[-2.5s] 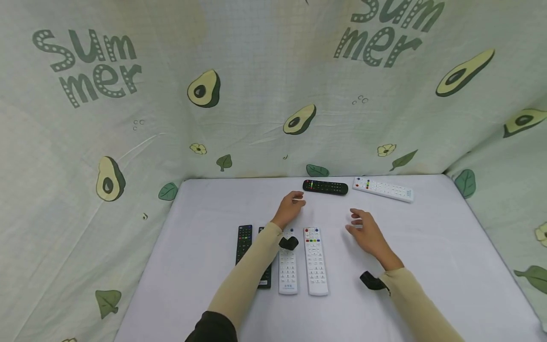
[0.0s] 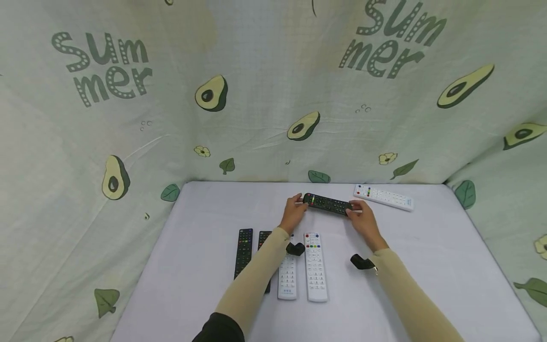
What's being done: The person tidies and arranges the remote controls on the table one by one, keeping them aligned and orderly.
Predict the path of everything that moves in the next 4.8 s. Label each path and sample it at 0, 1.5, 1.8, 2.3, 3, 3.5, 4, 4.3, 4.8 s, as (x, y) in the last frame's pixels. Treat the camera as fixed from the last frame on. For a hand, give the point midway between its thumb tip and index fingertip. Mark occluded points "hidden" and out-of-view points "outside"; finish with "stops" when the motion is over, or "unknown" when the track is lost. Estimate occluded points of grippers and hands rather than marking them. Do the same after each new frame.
black remote control with rounded ends: (329, 204) (333, 240) (334, 246) (338, 253) (340, 259) (340, 260) (340, 263) stops
left hand: (307, 199) (316, 218) (321, 221) (332, 224) (340, 231) (340, 231) (342, 234) stops
right hand: (353, 208) (352, 256) (352, 264) (351, 273) (352, 280) (350, 279) (352, 281) (352, 281) (357, 279)

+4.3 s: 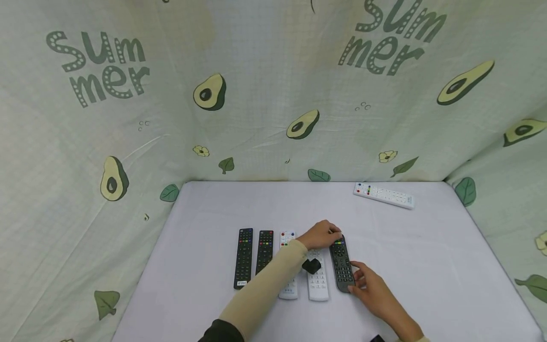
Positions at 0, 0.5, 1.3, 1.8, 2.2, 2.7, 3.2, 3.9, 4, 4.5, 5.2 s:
long white remote control: (384, 196) (384, 196) (384, 196) (384, 196) (384, 195) (384, 195) (385, 197) (383, 200) (382, 200) (382, 204) (378, 210)
left hand: (345, 236) (345, 235) (338, 217) (336, 208) (336, 205) (341, 201) (346, 200) (355, 200) (356, 201) (358, 202) (352, 202)
right hand: (353, 279) (358, 278) (398, 238) (422, 209) (422, 200) (418, 199) (417, 199) (416, 202) (416, 203) (413, 206) (412, 217)

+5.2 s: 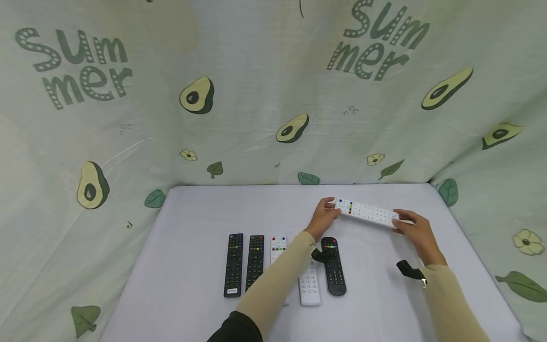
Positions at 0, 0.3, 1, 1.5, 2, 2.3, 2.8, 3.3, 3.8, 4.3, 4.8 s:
long white remote control: (367, 213) (364, 219) (359, 236) (360, 246) (361, 256) (363, 258) (366, 262) (366, 266) (366, 270) (366, 273) (367, 276)
left hand: (341, 205) (337, 207) (332, 216) (334, 221) (342, 223) (348, 224) (356, 226) (359, 230) (360, 235) (362, 237) (365, 238)
right hand: (399, 218) (397, 228) (392, 249) (389, 263) (382, 280) (382, 283) (379, 287) (378, 291) (379, 295) (380, 298) (382, 299)

